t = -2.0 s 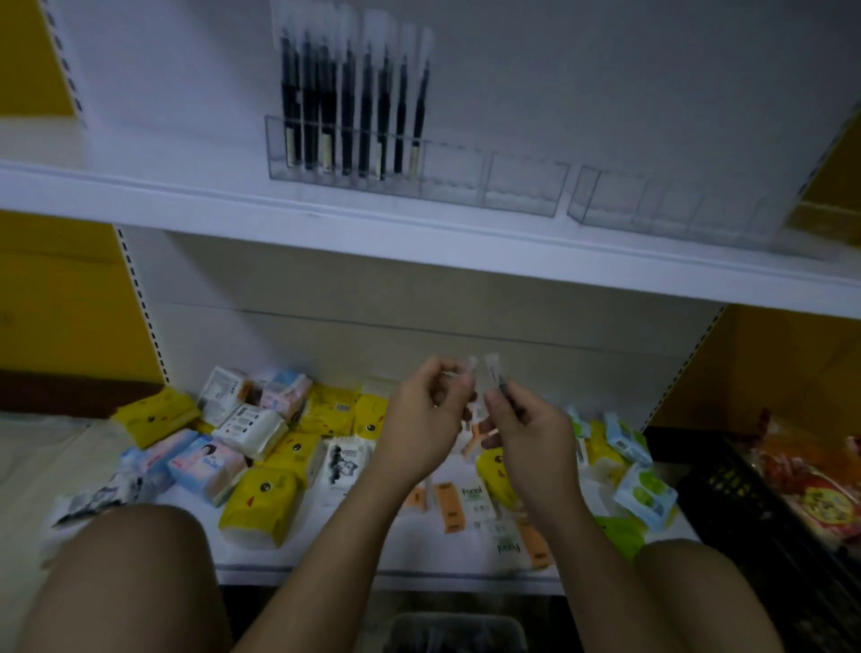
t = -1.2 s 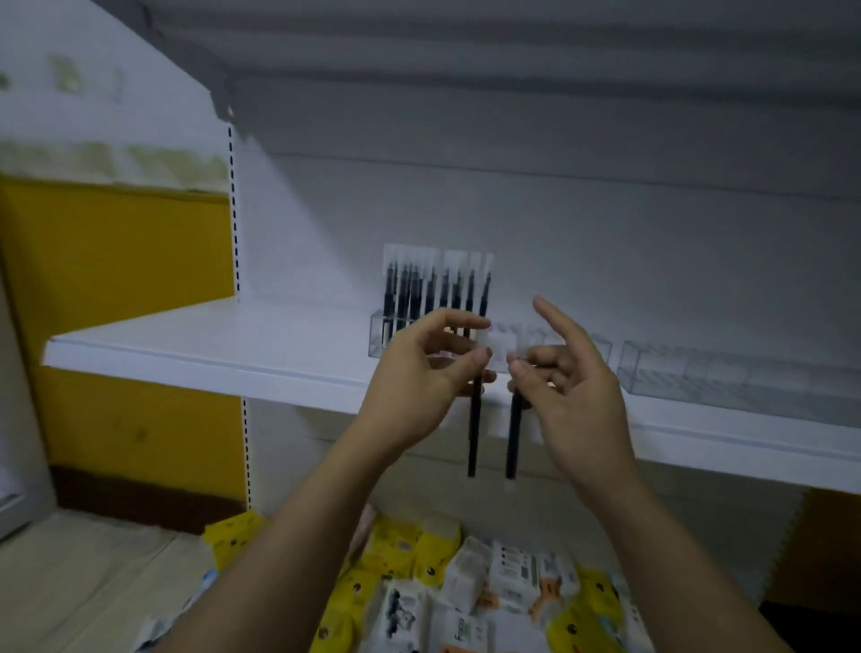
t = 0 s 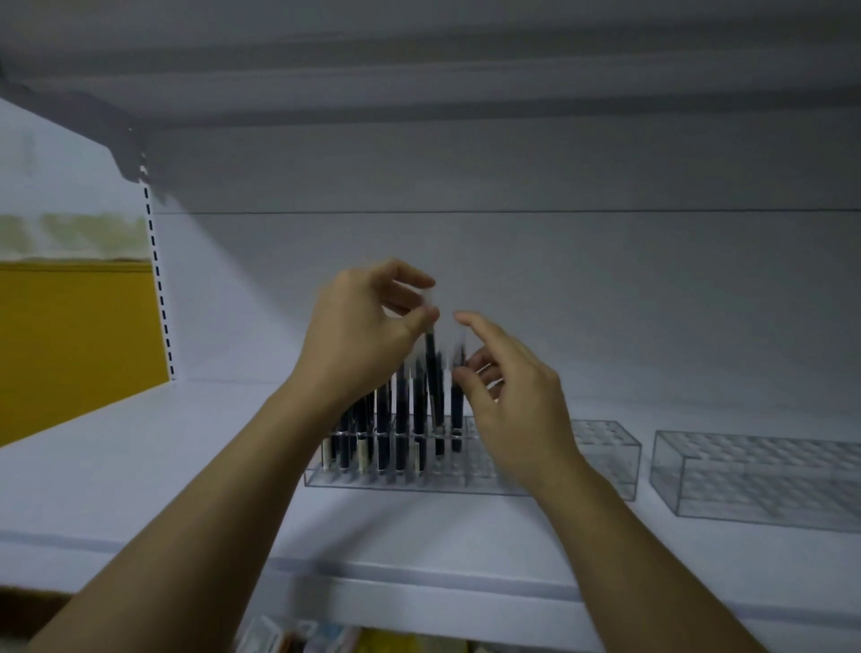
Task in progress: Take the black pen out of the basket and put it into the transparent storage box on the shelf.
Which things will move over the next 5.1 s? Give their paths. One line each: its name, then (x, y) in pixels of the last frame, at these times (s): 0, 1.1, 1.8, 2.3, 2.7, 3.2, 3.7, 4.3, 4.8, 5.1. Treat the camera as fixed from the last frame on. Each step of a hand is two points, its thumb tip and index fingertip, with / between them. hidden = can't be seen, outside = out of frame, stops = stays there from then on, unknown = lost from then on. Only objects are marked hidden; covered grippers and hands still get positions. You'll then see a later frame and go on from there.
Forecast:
black pen with clear cap: (457, 390) (458, 416) hidden hidden hidden hidden hidden hidden hidden hidden
left hand: (442, 302)/(441, 282) (439, 462)/(445, 397) outside outside outside outside outside outside outside outside
right hand: (454, 365)/(454, 306) (493, 484)/(500, 391) outside outside outside outside outside outside outside outside

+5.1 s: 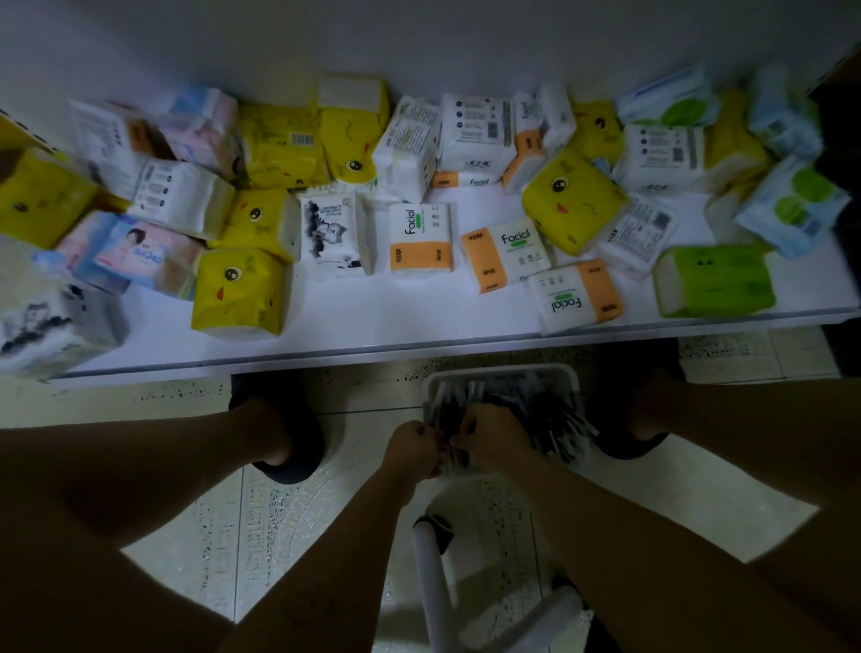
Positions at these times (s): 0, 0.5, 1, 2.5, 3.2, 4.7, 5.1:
black pen with clear cap: (430, 429) (446, 406) (475, 373) hidden hidden hidden hidden
black pen with clear cap: hidden (489, 404) (516, 373) hidden hidden hidden hidden
left hand: (430, 430)/(439, 437) (440, 424)/(456, 428) (481, 385)/(488, 404) unknown
right hand: (453, 437)/(463, 439) (492, 438)/(488, 445) (509, 394)/(500, 402) unknown

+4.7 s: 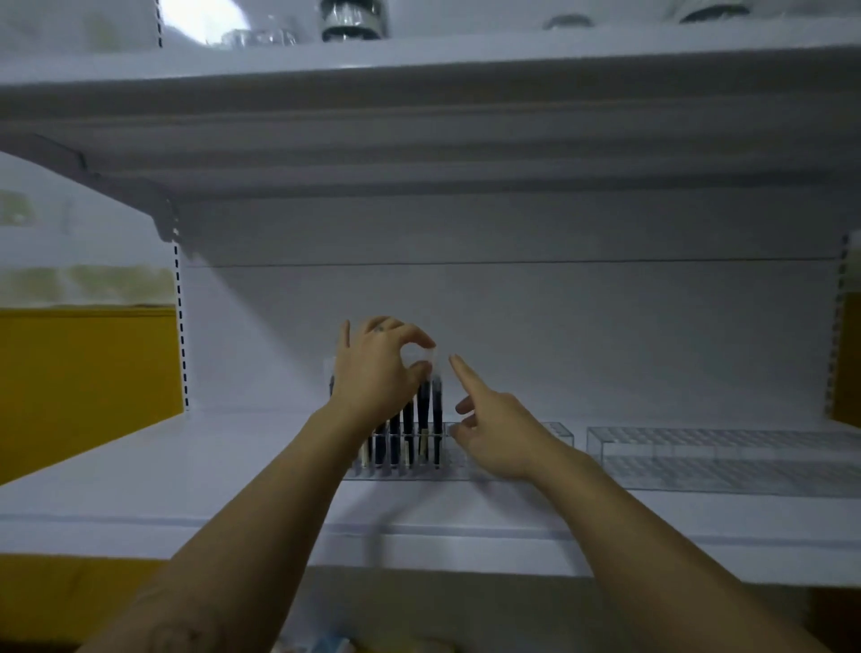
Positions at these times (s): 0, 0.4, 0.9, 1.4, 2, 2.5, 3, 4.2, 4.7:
left hand: (431, 354)/(431, 336) (420, 342)/(410, 337) (433, 347)/(428, 344) (425, 369)/(423, 338) (494, 576)/(481, 512) outside outside outside outside
right hand: (446, 424)/(449, 347) (445, 429)/(446, 364) (446, 432)/(448, 368) (443, 443)/(457, 364) (534, 580)/(543, 489) outside outside outside unknown

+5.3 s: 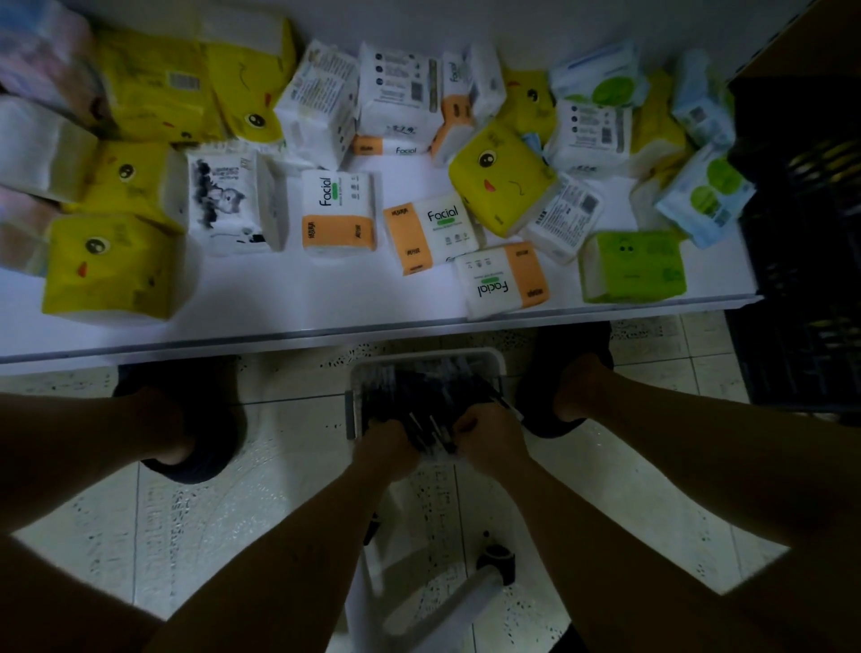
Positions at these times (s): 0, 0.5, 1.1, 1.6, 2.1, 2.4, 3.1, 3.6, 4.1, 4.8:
black pen with clear cap: hidden hidden hidden (390, 406) (336, 253) (193, 39) hidden hidden hidden hidden
black pen with clear cap: hidden hidden hidden (470, 401) (389, 263) hidden hidden hidden hidden hidden
left hand: (406, 445)/(399, 445) (409, 431)/(382, 404) (397, 433)/(401, 433) (393, 432)/(392, 373) (322, 286)/(350, 306) unknown
right hand: (468, 433)/(456, 445) (468, 419)/(456, 414) (479, 426)/(483, 426) (462, 405)/(465, 437) (386, 290)/(359, 302) unknown

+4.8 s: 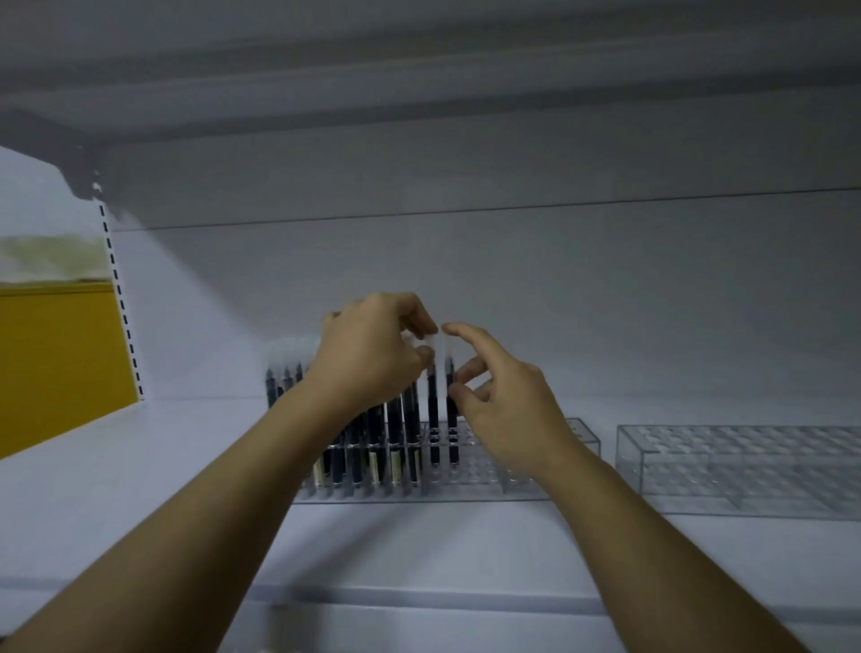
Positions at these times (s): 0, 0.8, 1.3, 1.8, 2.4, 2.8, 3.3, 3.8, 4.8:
left hand: (437, 344)/(438, 330) (436, 420)/(433, 359) outside/(474, 648) outside outside outside outside outside outside
right hand: (453, 381)/(441, 320) (458, 437)/(458, 364) outside outside outside outside outside outside outside

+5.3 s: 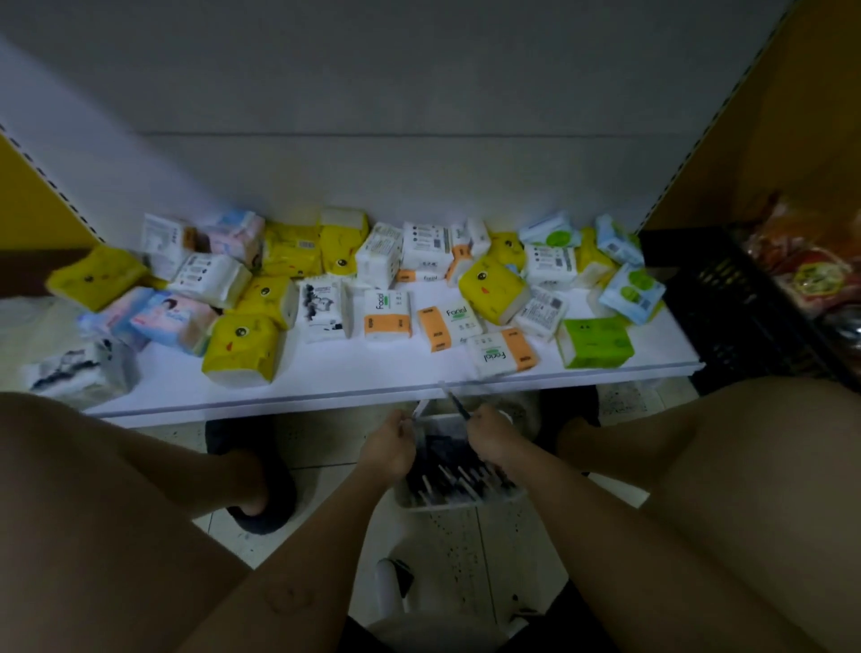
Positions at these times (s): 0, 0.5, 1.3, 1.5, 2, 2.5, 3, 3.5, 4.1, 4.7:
black pen with clear cap: (412, 420) (410, 341) outside outside hidden outside outside outside stops
black pen with clear cap: (460, 409) (452, 334) outside outside hidden outside outside outside stops
left hand: (412, 417)/(418, 423) (413, 321)/(428, 329) outside outside unknown
right hand: (469, 419)/(465, 430) (452, 348)/(447, 349) outside outside unknown

